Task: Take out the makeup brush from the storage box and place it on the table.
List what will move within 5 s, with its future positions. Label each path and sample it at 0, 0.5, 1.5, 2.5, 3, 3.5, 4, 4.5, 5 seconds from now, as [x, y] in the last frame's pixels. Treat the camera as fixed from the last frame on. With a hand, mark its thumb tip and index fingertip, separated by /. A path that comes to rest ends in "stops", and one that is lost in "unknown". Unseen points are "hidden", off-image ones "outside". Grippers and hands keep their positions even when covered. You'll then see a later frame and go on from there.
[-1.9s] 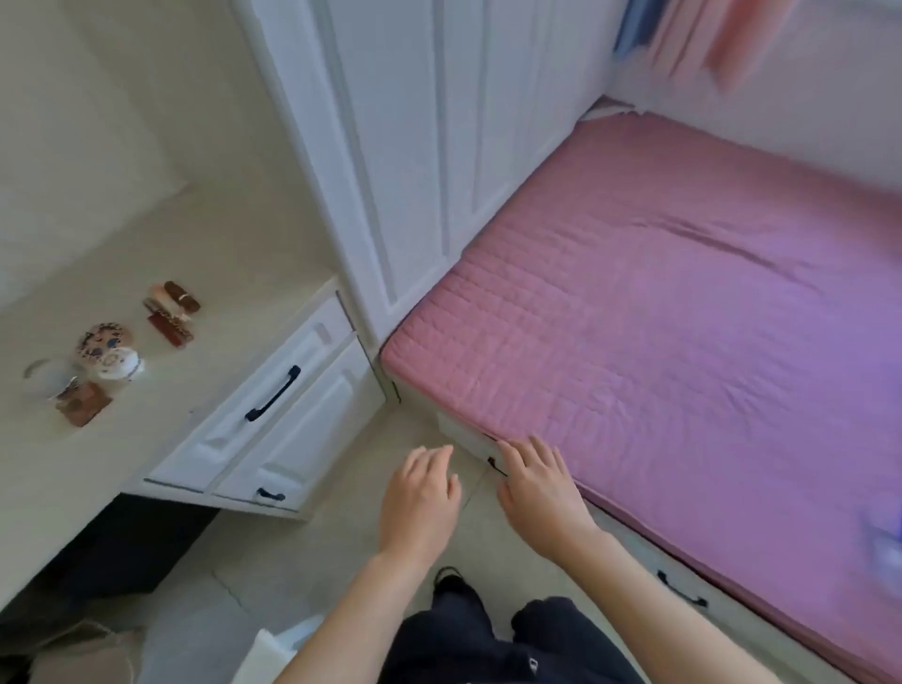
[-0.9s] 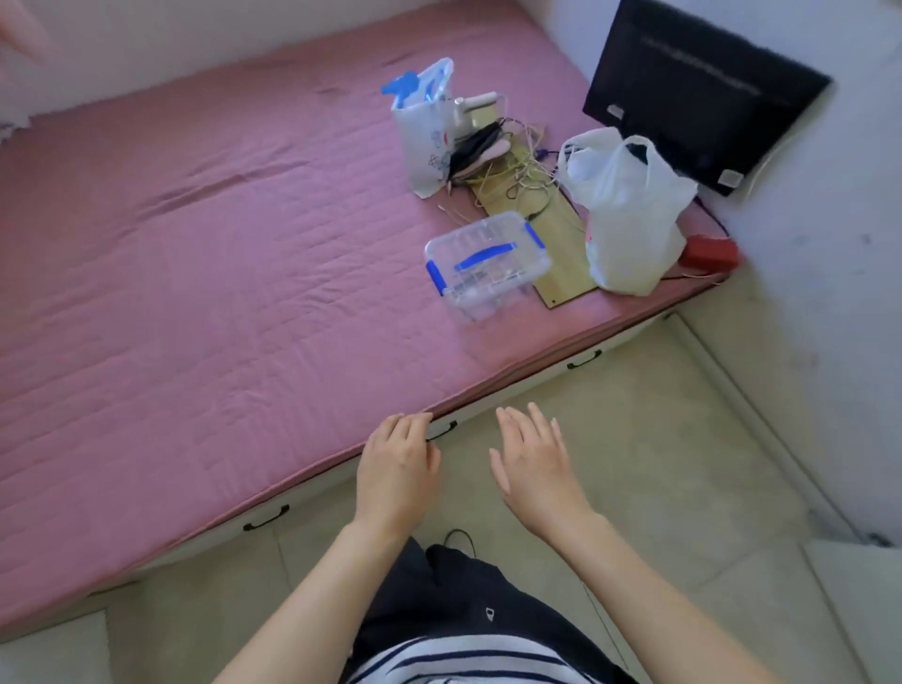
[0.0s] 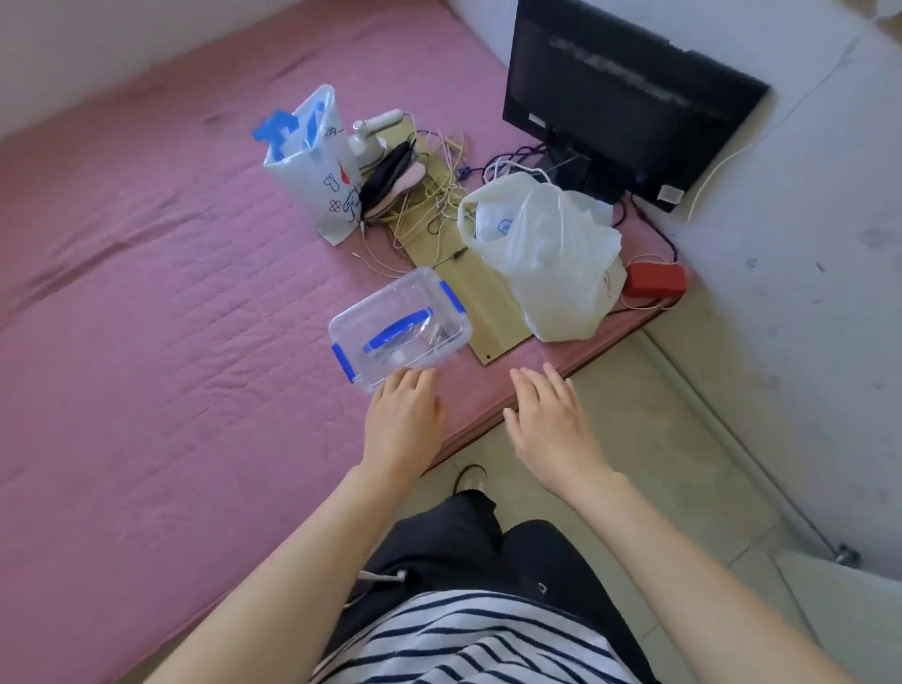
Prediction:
clear plastic lid with blue handle: [399, 330] [399, 330] [399, 330] [399, 330] [401, 328] [383, 293] [354, 246] [370, 271] [371, 273]
left hand: [431, 396]/[433, 376] [394, 351]/[384, 341] [339, 358]/[347, 368] [362, 349]/[347, 334] [397, 340]/[391, 327] [378, 300]/[371, 287] [346, 253]/[342, 246] [358, 280]/[358, 272] [355, 280]/[354, 268]
right hand: [508, 406]/[517, 366] [485, 303]/[480, 276] [444, 294]/[450, 292] [440, 304]/[423, 284] [421, 330]/[407, 317] [399, 290]/[390, 279] [368, 243]/[361, 234] [381, 263]/[373, 259] [387, 262]/[374, 257]

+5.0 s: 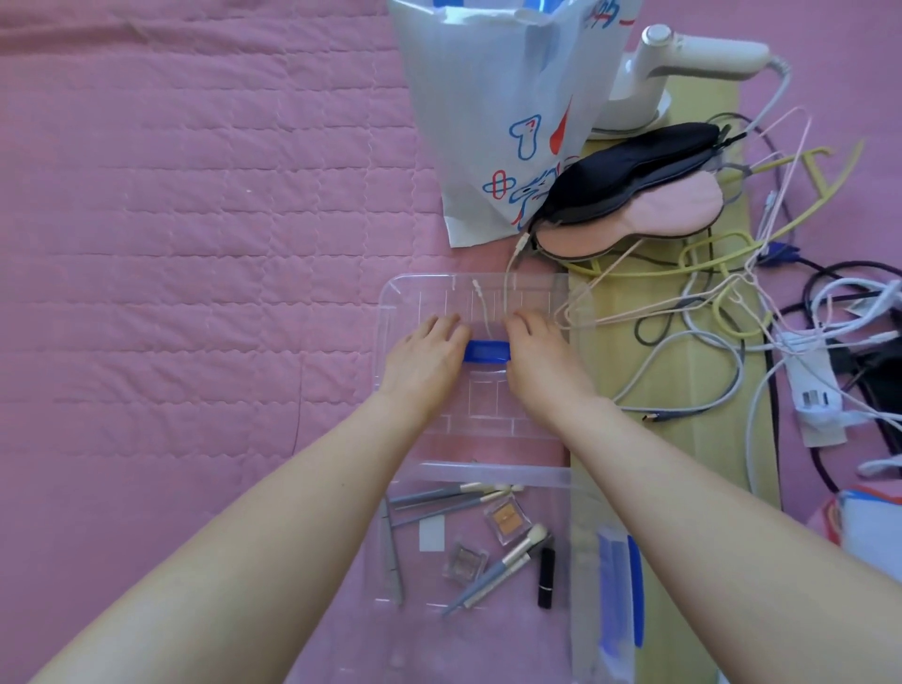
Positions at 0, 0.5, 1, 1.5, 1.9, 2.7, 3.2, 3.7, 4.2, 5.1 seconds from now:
silver-grey makeup pencil: [392, 553] [392, 553] [392, 553] [392, 553] [392, 553] [392, 553] [392, 553] [374, 537] [379, 533] outside
cream makeup pencil with dark cap: [502, 575] [502, 575] [502, 575] [502, 575] [502, 575] [502, 575] [502, 575] [502, 575] [493, 559] [507, 655]
black lipstick tube: [545, 578] [545, 578] [545, 578] [545, 578] [545, 578] [545, 578] hidden hidden hidden [530, 669]
small square taupe eyeshadow: [465, 564] [465, 564] [465, 564] hidden hidden [433, 552] hidden hidden hidden hidden
left hand: [446, 350]/[459, 321] [418, 396]/[426, 369] [439, 587]/[444, 571] [466, 574]/[476, 557] [459, 560]/[462, 546] [422, 559]/[437, 554] [462, 535]/[451, 524] [402, 532]/[385, 505] [394, 546]/[376, 525] [414, 579]/[415, 597]
right hand: [526, 357]/[509, 325] [520, 402]/[514, 354] [521, 619]/[506, 552] [507, 515]/[521, 484] [505, 507]/[521, 477] [519, 621]/[534, 587] [542, 579]/[560, 557] [515, 562]/[517, 560] [513, 542]/[530, 545] [503, 597]/[503, 626]

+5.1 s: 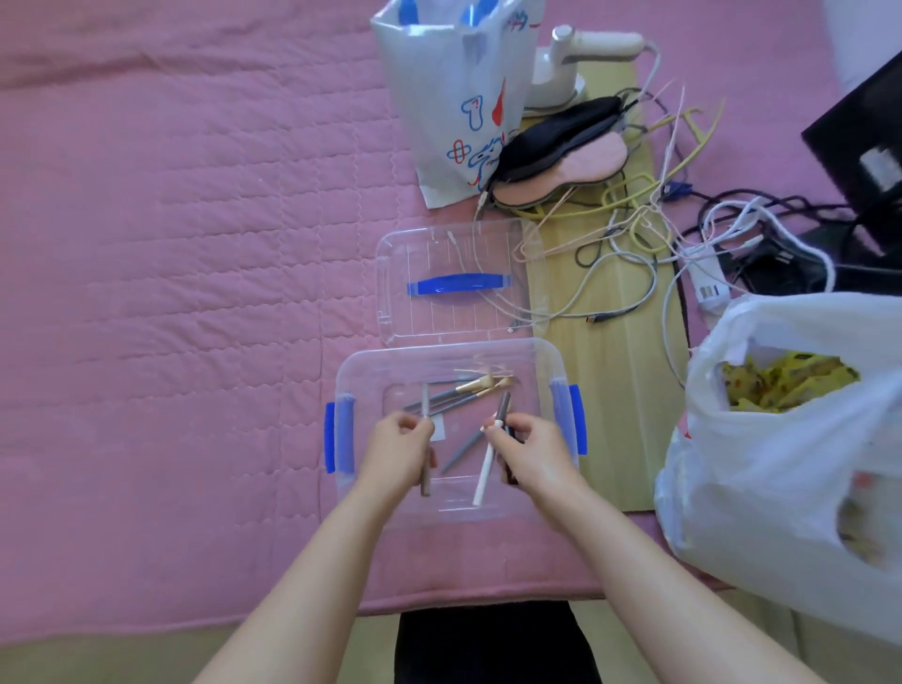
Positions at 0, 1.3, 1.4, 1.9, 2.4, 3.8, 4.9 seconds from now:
black lipstick tube: [510, 465] hidden hidden hidden hidden hidden outside

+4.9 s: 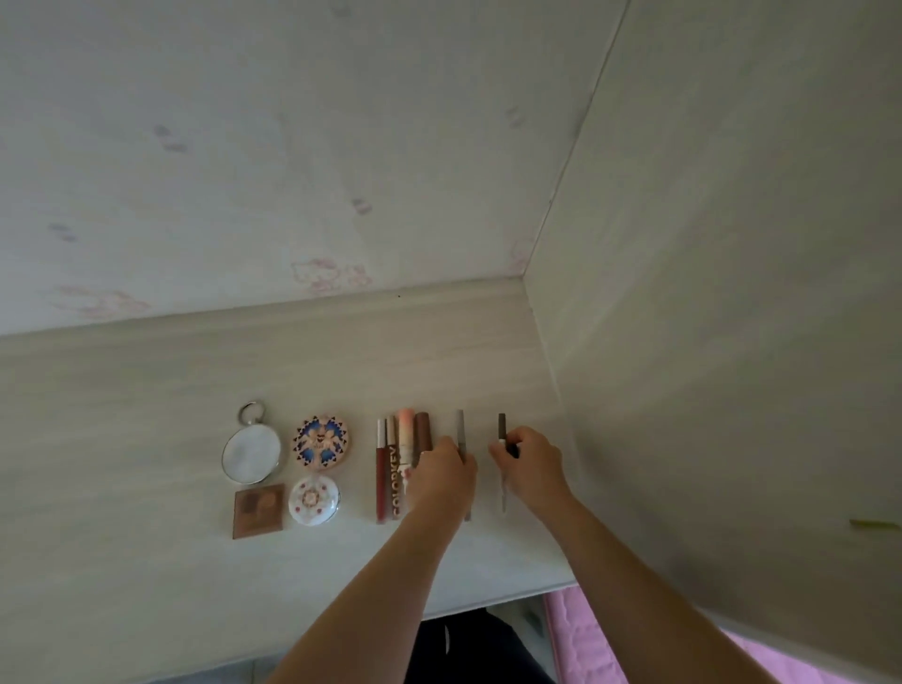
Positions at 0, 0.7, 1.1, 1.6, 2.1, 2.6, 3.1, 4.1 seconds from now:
silver-grey makeup pencil: [462, 454] [449, 417] [444, 436] stops
cream makeup pencil with dark cap: [503, 460] [458, 420] stops
black lipstick tube: [513, 450] [483, 439] [502, 445] [467, 418] stops
left hand: [465, 450]/[457, 460] [452, 437]/[439, 417] [486, 472]/[480, 443] [473, 490]/[500, 458] [461, 521]/[478, 494] [462, 533]/[481, 502] [465, 571]/[482, 520] [451, 512]/[456, 458]
right hand: [492, 441]/[503, 448] [466, 436]/[469, 436] [499, 431]/[500, 421] [506, 440]/[499, 418] [503, 466]/[495, 440] [504, 481]/[493, 440] [529, 511]/[508, 459] [504, 494]/[509, 437]

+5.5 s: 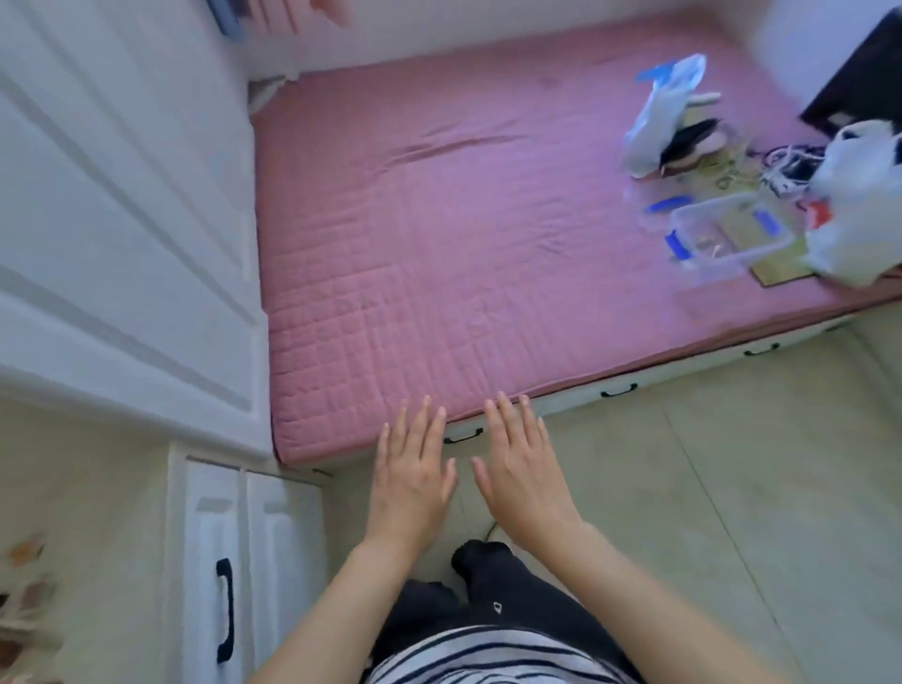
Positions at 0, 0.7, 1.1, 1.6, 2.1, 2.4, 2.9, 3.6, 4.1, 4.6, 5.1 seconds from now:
left hand: [451, 468]/[440, 415] [736, 409]/[749, 374] [866, 347]/[881, 321] outside outside outside [886, 214]/[876, 201] [751, 223]/[748, 219] [705, 245]/[701, 242] [694, 250]/[693, 251] [694, 257]/[691, 256]
right hand: [473, 456]/[492, 400] [792, 429]/[831, 410] outside outside outside outside outside [781, 216]/[768, 205] [727, 251]/[710, 242] [724, 256]/[711, 255] [724, 268]/[720, 264]

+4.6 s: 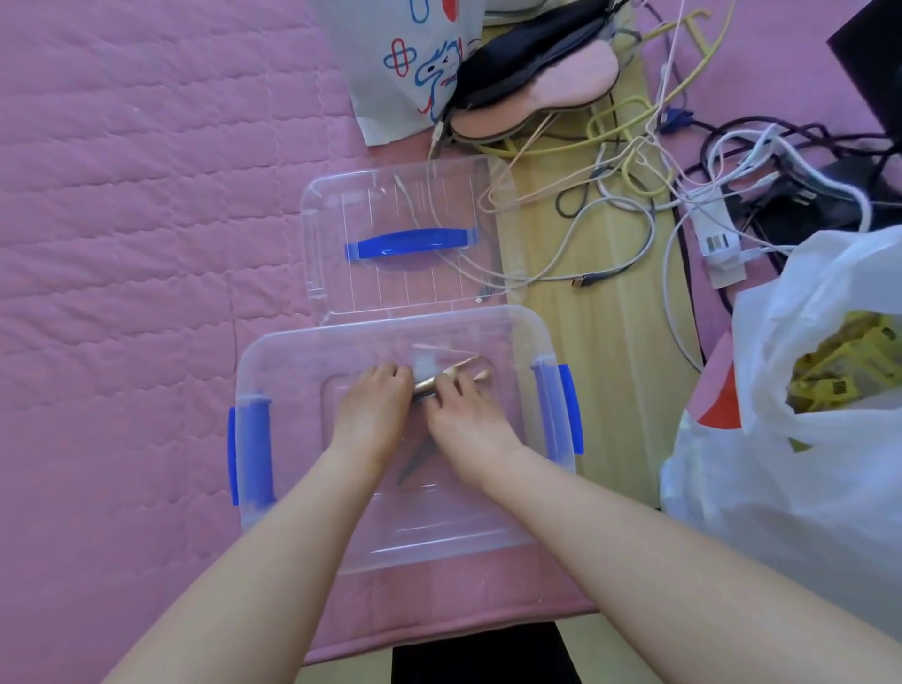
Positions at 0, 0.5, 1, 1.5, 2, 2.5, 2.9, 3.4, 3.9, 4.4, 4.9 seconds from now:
bunch of thin grey makeup brushes: [420, 384] [422, 389] [402, 400] [416, 403] [392, 400] [380, 411] [298, 441] hidden hidden hidden hidden
pair of grey fluffy makeup brushes: [423, 454] [436, 449] [435, 442] [452, 449] [459, 450] [461, 456] [447, 502] hidden hidden hidden hidden
left hand: [396, 391]/[400, 388] [396, 404]/[396, 396] [390, 413]/[390, 407] [408, 408]/[405, 398] [397, 411]/[375, 416] [382, 425]/[369, 435] [309, 448]/[286, 487] unknown
right hand: [456, 424]/[439, 406] [454, 446]/[450, 435] [449, 459]/[447, 445] [447, 440]/[440, 435] [452, 433]/[446, 421] [458, 440]/[452, 434] [417, 472]/[437, 468] unknown

